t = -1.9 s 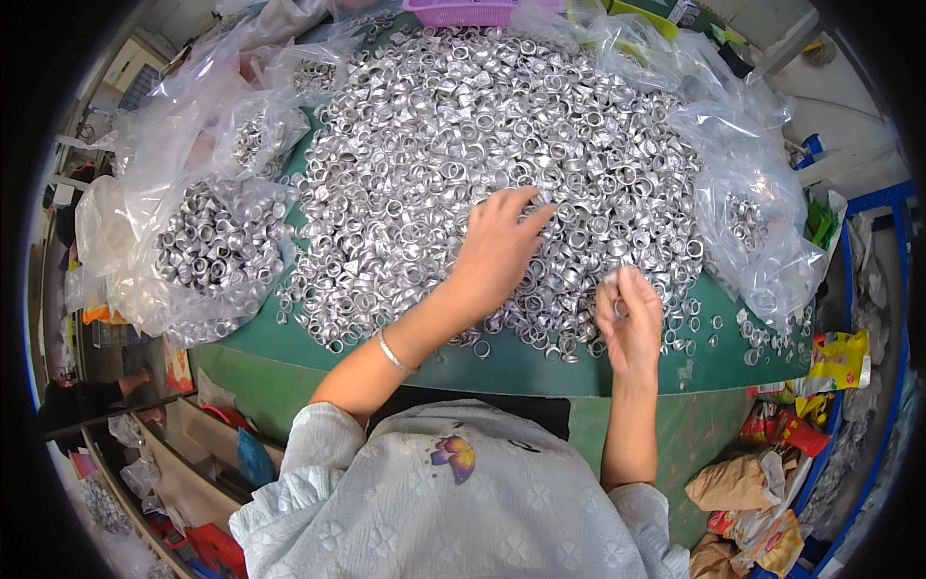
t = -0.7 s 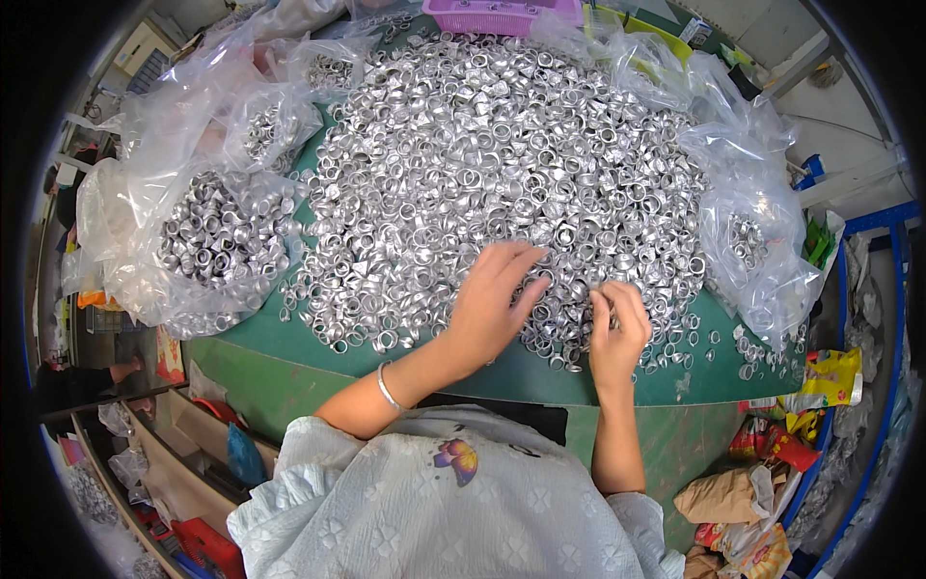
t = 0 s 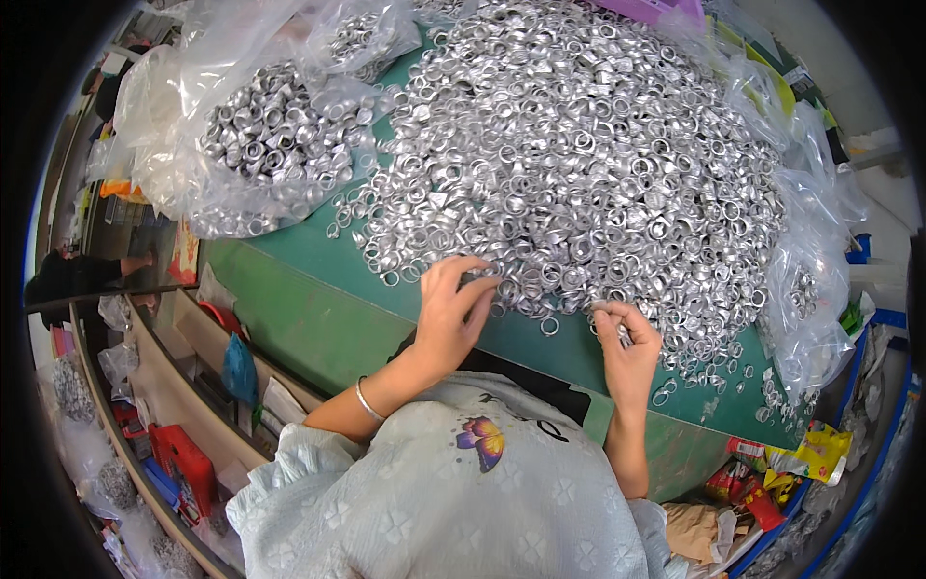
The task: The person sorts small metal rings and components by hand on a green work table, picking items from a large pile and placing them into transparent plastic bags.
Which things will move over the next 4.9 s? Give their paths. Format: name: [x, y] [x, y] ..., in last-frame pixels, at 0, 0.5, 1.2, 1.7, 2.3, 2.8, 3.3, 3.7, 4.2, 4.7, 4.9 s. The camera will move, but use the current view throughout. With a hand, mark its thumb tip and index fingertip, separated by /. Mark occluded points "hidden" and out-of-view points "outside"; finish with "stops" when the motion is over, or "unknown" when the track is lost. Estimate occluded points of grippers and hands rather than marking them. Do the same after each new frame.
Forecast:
handful of silver metal rings: [622, 334] [593, 344] [546, 358] [552, 359] [587, 361] [584, 322] [575, 362] [589, 306] [582, 328] [574, 351] [571, 360]
handful of silver metal rings: hidden hidden hidden hidden [472, 315] [488, 316] [505, 329] [485, 348] [506, 324] [503, 325] [514, 333]
left hand: [487, 295]/[498, 282] [500, 286]/[509, 265] [529, 346]/[548, 316] [530, 354]/[551, 322] [483, 327]/[495, 309] [511, 322]/[529, 315] [524, 343]/[542, 330] [505, 332]/[515, 350] [535, 325]/[554, 313] [539, 330]/[555, 308] [548, 351]/[565, 304]
right hand: [600, 313]/[601, 304] [567, 236]/[574, 228] [557, 319]/[536, 313] [562, 318]/[539, 306] [595, 329]/[578, 327] [566, 289]/[572, 283] [589, 328]/[565, 329] [584, 285]/[596, 270] [601, 299]/[606, 291] [602, 299]/[600, 292] [575, 322]/[562, 316]

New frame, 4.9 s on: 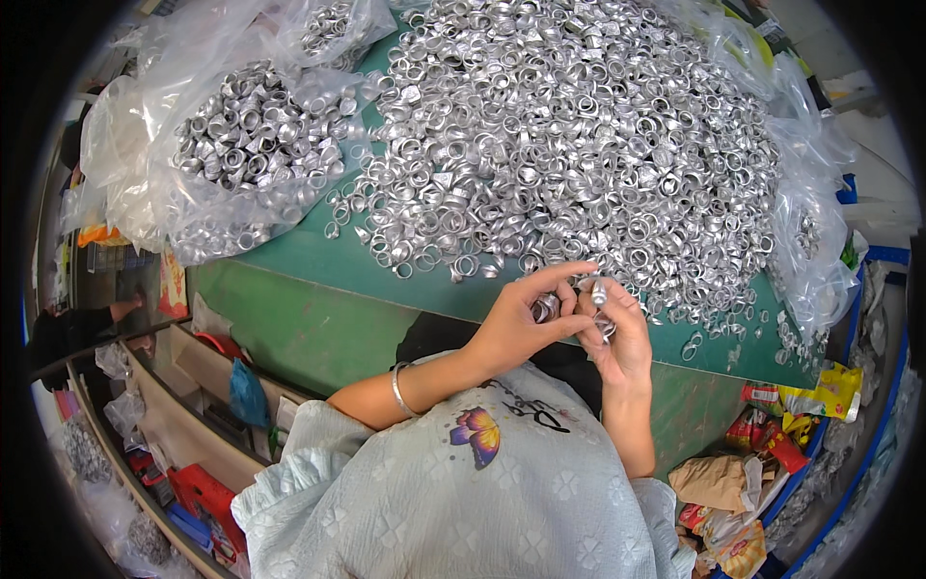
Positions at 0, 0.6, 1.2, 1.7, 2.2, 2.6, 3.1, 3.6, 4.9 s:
handful of silver metal rings: [603, 327] [587, 343] [623, 282] [608, 326] [593, 328] [590, 329] [589, 330] [619, 326] [549, 287]
handful of silver metal rings: [544, 308] [535, 323] [520, 310] [533, 310] [533, 312] [530, 312] [528, 310] [525, 309] [496, 344]
left hand: [582, 322]/[591, 271] [568, 326]/[580, 289] [556, 310]/[569, 293] [567, 312]/[579, 303] [560, 316]/[571, 308] [560, 316]/[569, 307] [557, 312]/[566, 303] [554, 312]/[569, 300] [521, 307]/[517, 340]
right hand: [602, 289]/[588, 284] [593, 301]/[575, 293] [599, 267]/[619, 253] [570, 324]/[583, 292] [556, 333]/[564, 303] [552, 334]/[560, 301] [552, 333]/[561, 301] [633, 300]/[617, 275] [533, 275]/[555, 276]

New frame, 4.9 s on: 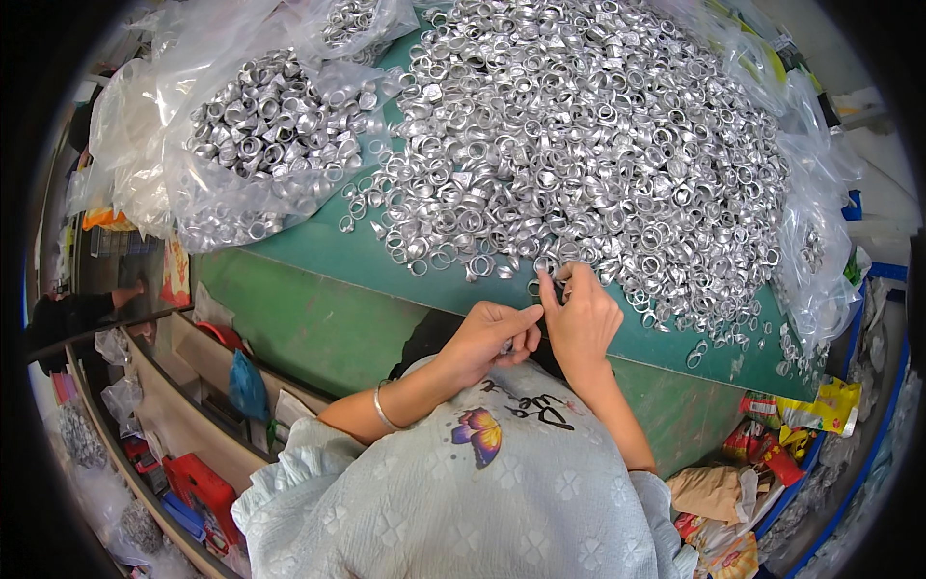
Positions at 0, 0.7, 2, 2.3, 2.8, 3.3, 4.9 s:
handful of silver metal rings: [561, 291] [597, 318] [650, 316] [614, 321] [612, 342] hidden [624, 322]
handful of silver metal rings: [508, 345] [522, 311] [514, 324] [519, 335] [540, 319] [536, 322] [505, 320]
left hand: [533, 309]/[528, 342] [555, 315]/[562, 288] [533, 298]/[547, 307] [540, 307]/[549, 323] [569, 324]/[579, 306] [565, 330]/[574, 324] [533, 322]/[540, 305]
right hand: [546, 278]/[567, 280] [574, 300]/[585, 292] [624, 295]/[633, 298] [595, 294]/[608, 304] [592, 315]/[600, 313] [586, 327]/[595, 323] [607, 302]/[619, 296]

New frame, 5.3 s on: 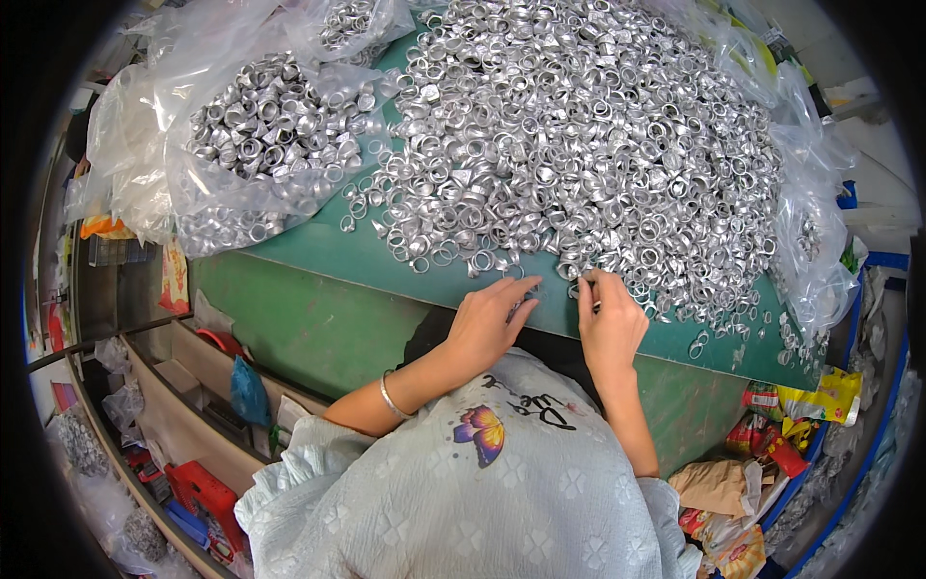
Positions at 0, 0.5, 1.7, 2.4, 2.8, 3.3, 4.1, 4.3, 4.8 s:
handful of silver metal rings: [596, 307] [590, 307] [611, 335] [595, 338] [587, 341] [629, 308] [606, 305] [591, 313] [588, 322]
handful of silver metal rings: [518, 305] [513, 302] [530, 311] [531, 319] [536, 329] [512, 313] [533, 294] [541, 292] [538, 300]
left hand: [533, 305]/[537, 281] [530, 304]/[530, 271] [564, 326]/[568, 300] [567, 333]/[571, 301] [569, 339]/[578, 306] [548, 314]/[555, 310] [565, 295]/[567, 264] [577, 297]/[574, 262] [573, 301]/[569, 283]
right hand: [580, 283]/[592, 275] [573, 282]/[580, 279] [609, 293]/[591, 293] [618, 288]/[577, 296] [611, 293]/[571, 298] [604, 289]/[605, 298] [609, 263]/[597, 263] [594, 275]/[581, 272] [588, 282]/[574, 273]

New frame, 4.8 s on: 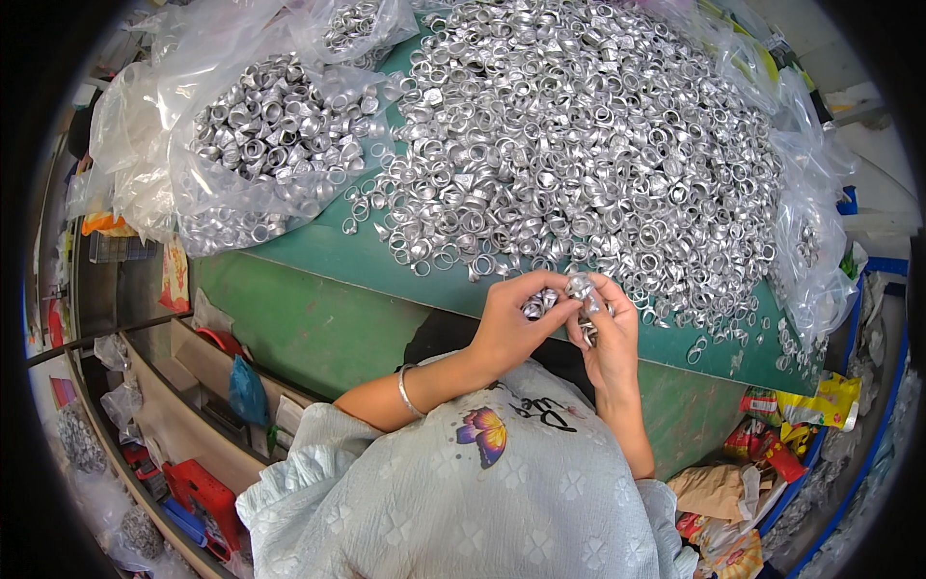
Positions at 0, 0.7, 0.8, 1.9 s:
handful of silver metal rings: [587, 327] [599, 327] [604, 325] [628, 323]
right hand: [588, 287]/[575, 278] [608, 289]/[588, 280] [615, 286]/[596, 277] [594, 310]/[596, 303]

